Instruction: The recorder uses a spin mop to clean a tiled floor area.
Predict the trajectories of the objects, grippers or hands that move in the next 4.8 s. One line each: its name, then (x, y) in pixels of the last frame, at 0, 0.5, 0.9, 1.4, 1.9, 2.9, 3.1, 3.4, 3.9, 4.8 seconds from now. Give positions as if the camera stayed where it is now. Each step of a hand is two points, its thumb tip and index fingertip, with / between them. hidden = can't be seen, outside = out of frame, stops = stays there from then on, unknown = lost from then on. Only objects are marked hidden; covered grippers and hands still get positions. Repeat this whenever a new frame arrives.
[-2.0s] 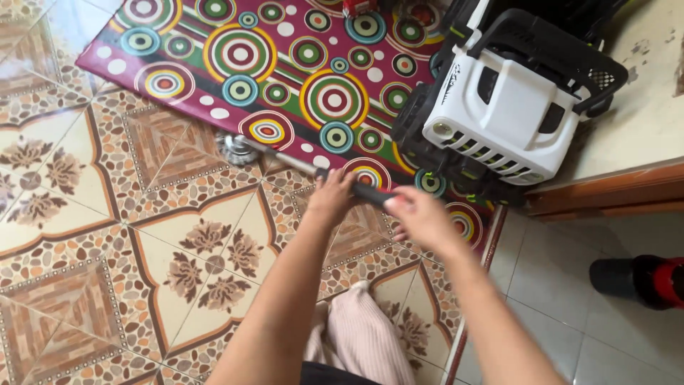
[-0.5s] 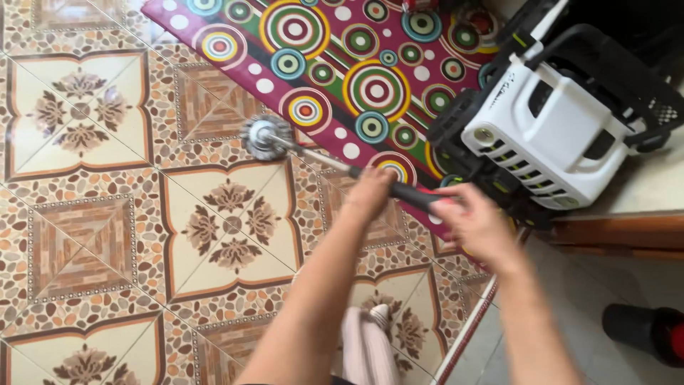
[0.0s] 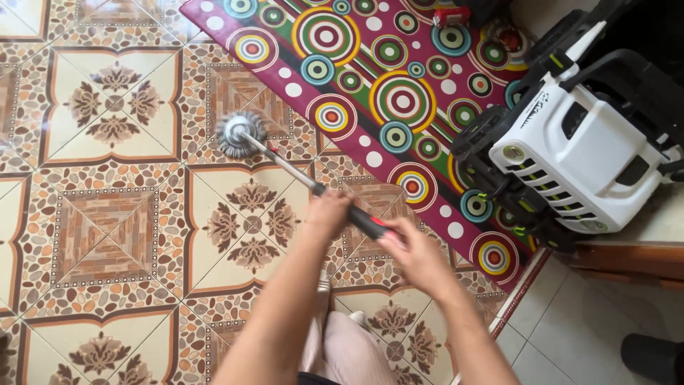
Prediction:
spin mop with black and red handle: (306, 180) (397, 216) (356, 179) (191, 144) (247, 154) (58, 211) (39, 231) (83, 219) (83, 180) outside
left hand: (349, 221)/(353, 199) (476, 249)/(465, 218) (434, 194)/(422, 171) (265, 162)/(255, 146) (326, 158)/(314, 138) (154, 183)/(140, 166) (133, 208)/(126, 187) (166, 210)/(168, 189) (168, 163)/(165, 140) outside
right hand: (379, 240)/(381, 226) (564, 247)/(563, 233) (502, 165)/(494, 165) (267, 140)/(273, 137) (352, 109)/(356, 114) (90, 147)/(103, 145) (82, 186)/(97, 178) (133, 179)/(149, 168) (115, 115)/(131, 104) outside

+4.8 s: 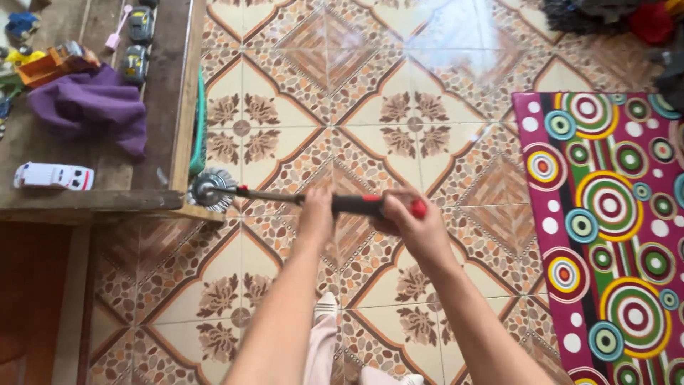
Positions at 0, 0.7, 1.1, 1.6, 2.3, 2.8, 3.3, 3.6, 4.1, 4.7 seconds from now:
spin mop with black and red handle: (289, 198) (339, 208) (422, 240) (367, 284) (173, 305) (358, 309) (354, 316) (238, 320) (238, 339) (397, 355)
left hand: (334, 214)/(335, 195) (384, 215)/(389, 201) (485, 252)/(490, 233) (426, 275)/(434, 257) (232, 286)/(243, 275) (429, 317)/(429, 301) (427, 309)/(424, 289) (304, 303)/(307, 291) (306, 332)/(305, 309) (477, 337)/(475, 331)
right hand: (390, 202)/(387, 197) (456, 207)/(453, 200) (611, 266)/(596, 260) (528, 309)/(519, 297) (260, 328)/(266, 305) (529, 346)/(523, 331) (526, 345)/(518, 328) (349, 338)/(348, 320) (353, 376)/(351, 354) (637, 370)/(624, 376)

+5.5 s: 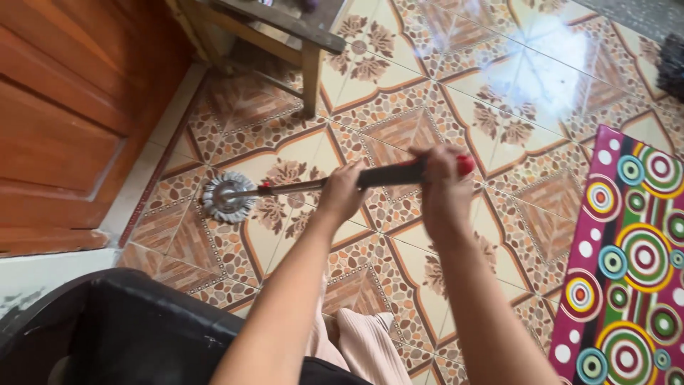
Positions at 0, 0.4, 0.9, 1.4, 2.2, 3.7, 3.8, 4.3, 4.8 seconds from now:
spin mop with black and red handle: (314, 185) (322, 207) (478, 250) (407, 219) (258, 217) (375, 198) (388, 189) (337, 261) (389, 217)
left hand: (369, 186)/(366, 179) (373, 220)/(374, 203) (553, 276)/(549, 261) (480, 222)/(475, 200) (317, 207)/(309, 198) (433, 160)/(418, 158) (451, 155)/(430, 145) (379, 243)/(369, 238) (449, 187)/(436, 185)
right hand: (438, 152)/(438, 152) (451, 204)/(445, 203) outside (607, 181)/(613, 184) (358, 153)/(352, 161) (520, 67)/(509, 79) (540, 57)/(524, 65) (436, 173)/(432, 184) (516, 116)/(509, 123)

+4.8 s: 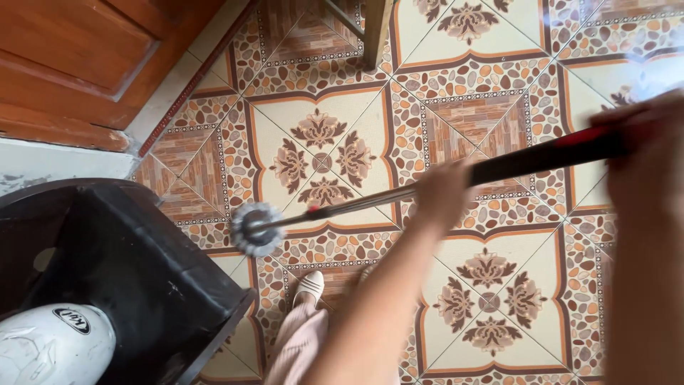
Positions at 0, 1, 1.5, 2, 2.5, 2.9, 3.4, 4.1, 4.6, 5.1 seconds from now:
spin mop with black and red handle: (393, 195) (398, 199) (512, 156) (448, 301) (407, 264) (423, 295) outside (333, 342) outside outside
left hand: (483, 185)/(469, 177) (455, 205)/(460, 176) (580, 197)/(599, 184) (482, 376)/(494, 372) (439, 303)/(448, 305) (431, 318)/(454, 308) outside (375, 355)/(385, 341) outside outside
right hand: (623, 116)/(605, 124) (650, 150)/(631, 162) outside outside outside outside outside outside outside outside

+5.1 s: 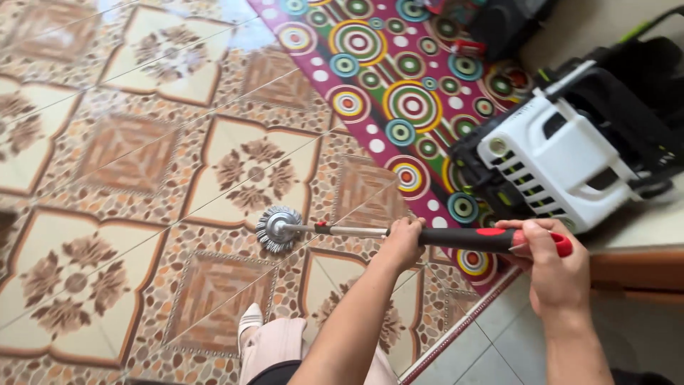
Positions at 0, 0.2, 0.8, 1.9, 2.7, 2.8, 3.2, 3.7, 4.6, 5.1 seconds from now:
spin mop with black and red handle: (372, 232) (374, 228) (203, 216) (434, 230) (348, 186) (378, 195) (471, 220) (464, 245) (501, 266) (589, 330)
left hand: (420, 249)/(423, 224) (415, 248)/(421, 229) (239, 235)/(248, 226) (468, 262)/(479, 248) (370, 217)/(380, 210) (397, 225)/(406, 218) (500, 251)/(505, 245) (487, 275)/(498, 261) (502, 290)/(508, 279) (601, 355)/(605, 341)
right hand: (528, 224)/(517, 225) (525, 225)/(518, 226) (294, 227)/(292, 226) (599, 280)/(585, 277) (451, 213)/(448, 212) (490, 227)/(485, 226) (635, 265)/(623, 266) (627, 284)/(612, 284) (654, 331)/(637, 319) outside

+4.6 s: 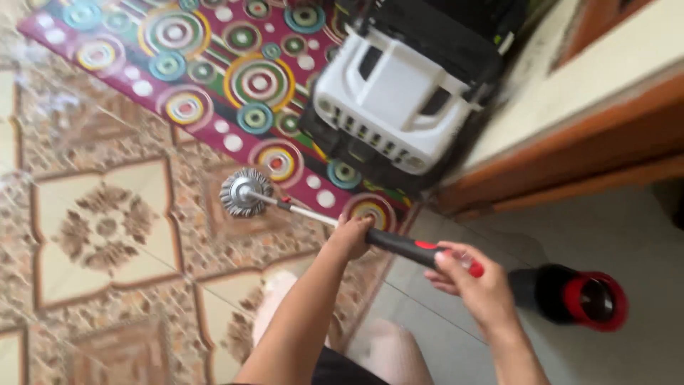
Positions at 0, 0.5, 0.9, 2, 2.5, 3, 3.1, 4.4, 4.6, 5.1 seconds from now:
spin mop with black and red handle: (329, 220) (434, 258) (390, 246) (451, 275) (382, 249) (288, 229) (317, 236) (258, 300) (302, 293) (421, 295)
left hand: (364, 239)/(371, 225) (471, 275)/(476, 259) (425, 258)/(429, 239) (496, 291)/(495, 266) (422, 264)/(422, 245) (327, 240)/(324, 220) (361, 251)/(356, 228) (302, 300)/(303, 286) (347, 293)/(349, 278) (485, 321)/(480, 299)
right hand: (444, 252)/(440, 240) (608, 284)/(587, 278) (533, 263)/(515, 250) (622, 316)/(604, 304) (494, 301)/(495, 272) (362, 269)/(362, 241) (409, 279)/(407, 253) (337, 355)/(337, 326) (405, 335)/(402, 309) (598, 317)/(585, 298)

